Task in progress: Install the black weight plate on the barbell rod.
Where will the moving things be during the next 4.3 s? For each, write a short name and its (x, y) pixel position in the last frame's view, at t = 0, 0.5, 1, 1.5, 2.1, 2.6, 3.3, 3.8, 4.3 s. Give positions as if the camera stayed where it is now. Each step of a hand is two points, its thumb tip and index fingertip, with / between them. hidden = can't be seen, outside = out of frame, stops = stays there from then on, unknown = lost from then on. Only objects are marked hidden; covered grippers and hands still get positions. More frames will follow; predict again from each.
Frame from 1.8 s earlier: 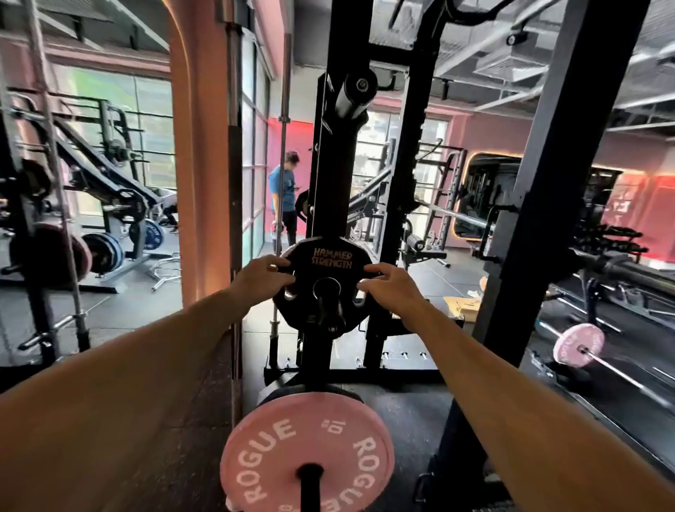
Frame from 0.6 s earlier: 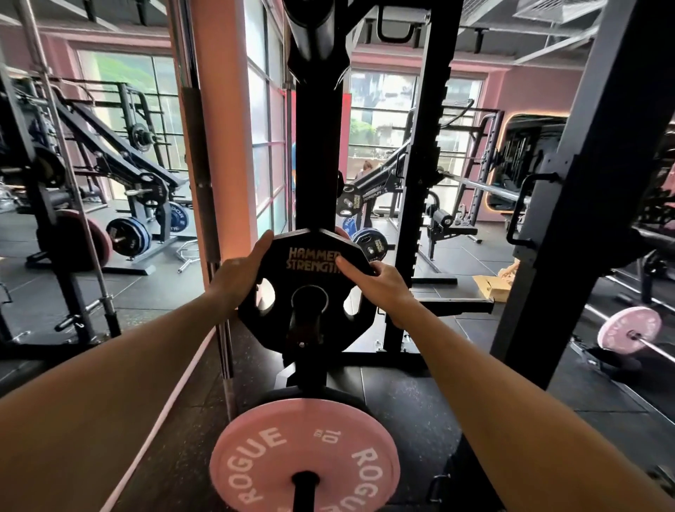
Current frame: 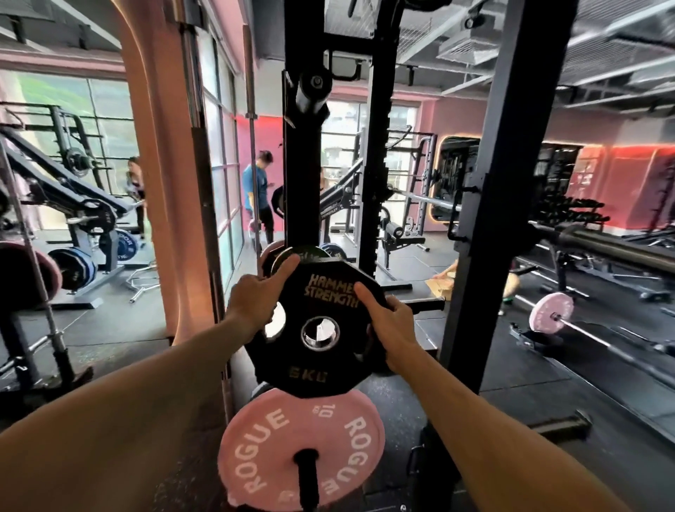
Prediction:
black 5 kg weight plate: (320, 330) (456, 369) outside outside outside outside (654, 266) (588, 245) (569, 239)
left hand: (298, 256)/(275, 302) (451, 275)/(406, 332) outside outside outside outside outside/(641, 255) (605, 199)/(579, 236) (586, 196)/(563, 234)
right hand: (354, 289)/(363, 310) (534, 320)/(532, 343) outside outside outside outside outside (631, 208)/(624, 224) (610, 205)/(596, 218)

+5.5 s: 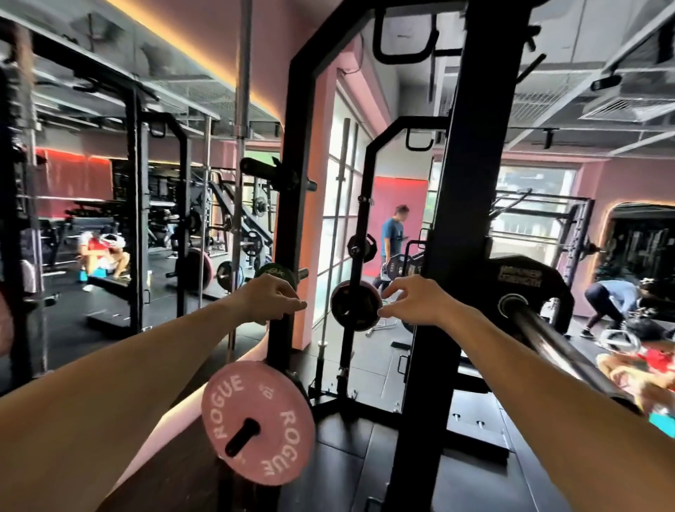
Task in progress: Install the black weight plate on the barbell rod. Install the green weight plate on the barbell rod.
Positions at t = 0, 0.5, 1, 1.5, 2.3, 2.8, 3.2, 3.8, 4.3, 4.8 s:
green weight plate: (276, 279) (276, 279) (276, 279) (272, 282) (238, 300) (239, 306) (288, 347) (517, 465) (621, 426) (615, 416)
left hand: (302, 304)/(295, 306) (254, 289)/(250, 290) (252, 264)/(249, 264) (261, 279)/(265, 269) (227, 291)/(224, 289) (228, 292)/(230, 288) (274, 324)/(273, 319) (488, 411)/(477, 399) (585, 390)/(572, 380) (583, 381)/(578, 370)
right hand: (376, 312)/(378, 297) (310, 299)/(314, 290) (283, 276)/(288, 269) (279, 279)/(288, 268) (249, 296)/(256, 288) (257, 299)/(267, 289) (307, 339)/(326, 327) (575, 467)/(604, 434) (674, 424)/outside (656, 407)/(669, 388)

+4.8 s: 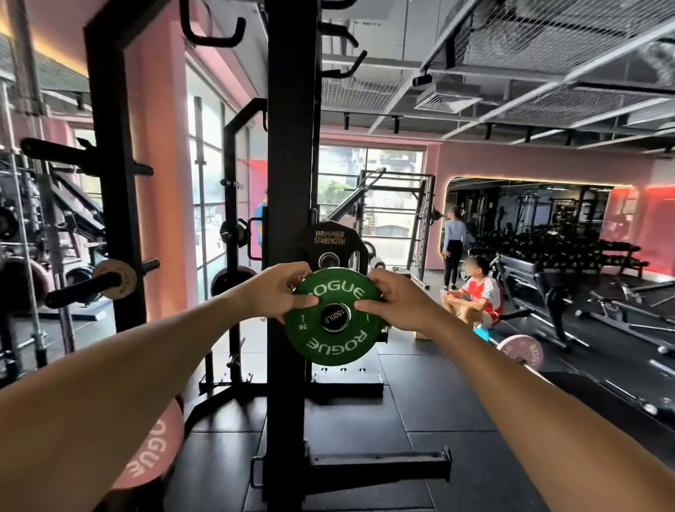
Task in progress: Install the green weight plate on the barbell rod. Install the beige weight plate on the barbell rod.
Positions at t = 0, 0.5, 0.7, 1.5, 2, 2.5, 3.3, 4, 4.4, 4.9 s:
green weight plate: (334, 317) (332, 298) (331, 287) (330, 265) stops
left hand: (314, 299)/(308, 291) (315, 282)/(311, 275) (316, 275)/(313, 268) (320, 254)/(308, 242) (320, 250)/(312, 241) (286, 259)/(281, 253) (78, 287)/(71, 283) (42, 277)/(45, 274) (90, 264)/(92, 259) (97, 272)/(96, 274)
right hand: (355, 305)/(362, 292) (350, 287)/(356, 278) (347, 279)/(353, 270) (341, 260)/(353, 249) (343, 257)/(351, 247) (308, 251)/(315, 250) (132, 297)/(145, 293) (89, 292)/(96, 287) (116, 272)/(129, 265) (116, 274)/(119, 274)

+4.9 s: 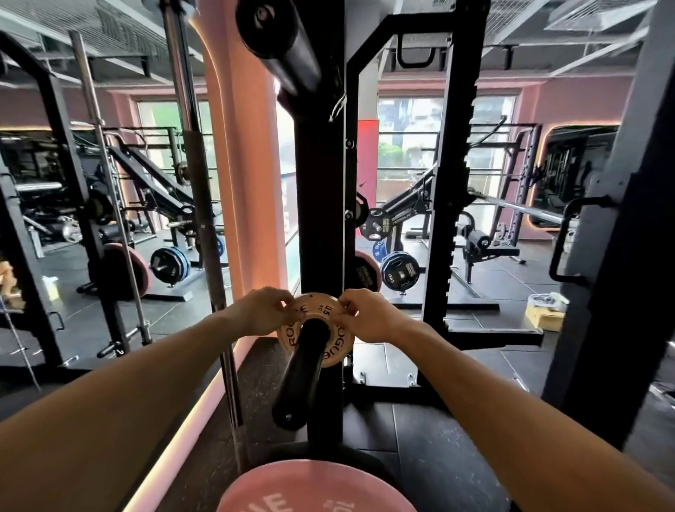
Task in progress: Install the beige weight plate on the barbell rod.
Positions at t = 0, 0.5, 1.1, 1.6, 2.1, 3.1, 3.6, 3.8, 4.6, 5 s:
beige weight plate: (315, 330) (282, 464) outside hidden hidden outside outside outside outside outside
left hand: (302, 313)/(293, 312) (247, 446)/(226, 454) outside unknown
right hand: (333, 316)/(341, 317) (316, 462)/(334, 462) unknown

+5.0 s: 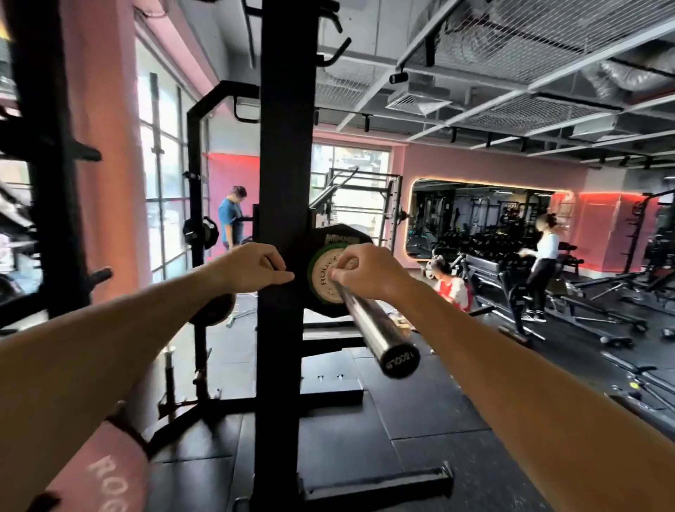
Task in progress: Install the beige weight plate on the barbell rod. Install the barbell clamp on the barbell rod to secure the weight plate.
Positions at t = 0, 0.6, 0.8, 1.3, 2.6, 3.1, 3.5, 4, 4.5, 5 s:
black barbell clamp: (34, 138) (34, 138) (34, 138) (34, 138) (12, 131) outside outside (99, 246) (338, 307) (405, 362)
left hand: (294, 277)/(284, 274) (9, 310)/outside outside outside outside outside outside (68, 237)/(73, 227) (322, 301)/(324, 283) (397, 354)/(402, 334)
right hand: (332, 271)/(339, 273) (66, 311)/(90, 310) outside outside (16, 148)/(27, 122) outside outside (76, 196)/(122, 221) (352, 259)/(362, 282) (426, 314)/(424, 323)

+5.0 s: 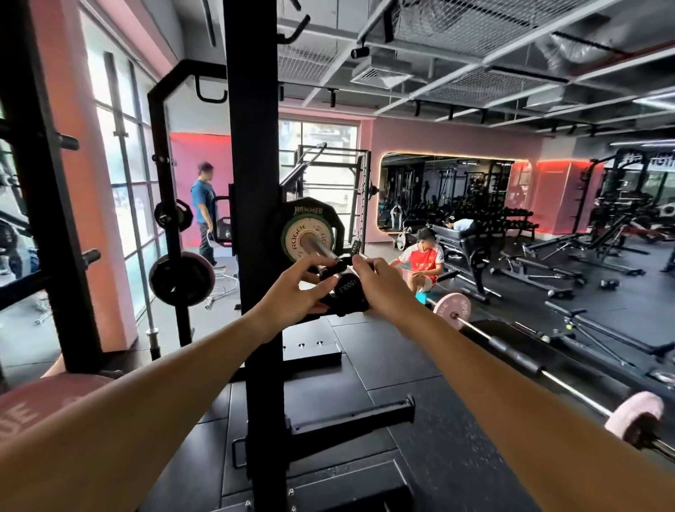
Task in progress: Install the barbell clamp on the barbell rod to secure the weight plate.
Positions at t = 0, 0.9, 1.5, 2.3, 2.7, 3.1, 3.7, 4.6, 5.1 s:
black barbell clamp: (344, 286) (342, 269) (318, 247) (316, 236) (314, 237) stops
left hand: (336, 278)/(339, 265) (327, 266)/(329, 263) (313, 244)/(313, 241) (305, 234)/(300, 234) (304, 235)/(299, 234) (304, 236)/(299, 234) (304, 235)/(300, 233) (335, 222)/(332, 221) (480, 238)/(474, 239)
right hand: (355, 253)/(358, 263) (351, 236)/(342, 247) (331, 221)/(323, 234) (320, 213)/(316, 225) (320, 217)/(318, 229) (325, 225)/(320, 241) (328, 236)/(320, 241) (356, 231)/(356, 231) (507, 259)/(509, 261)

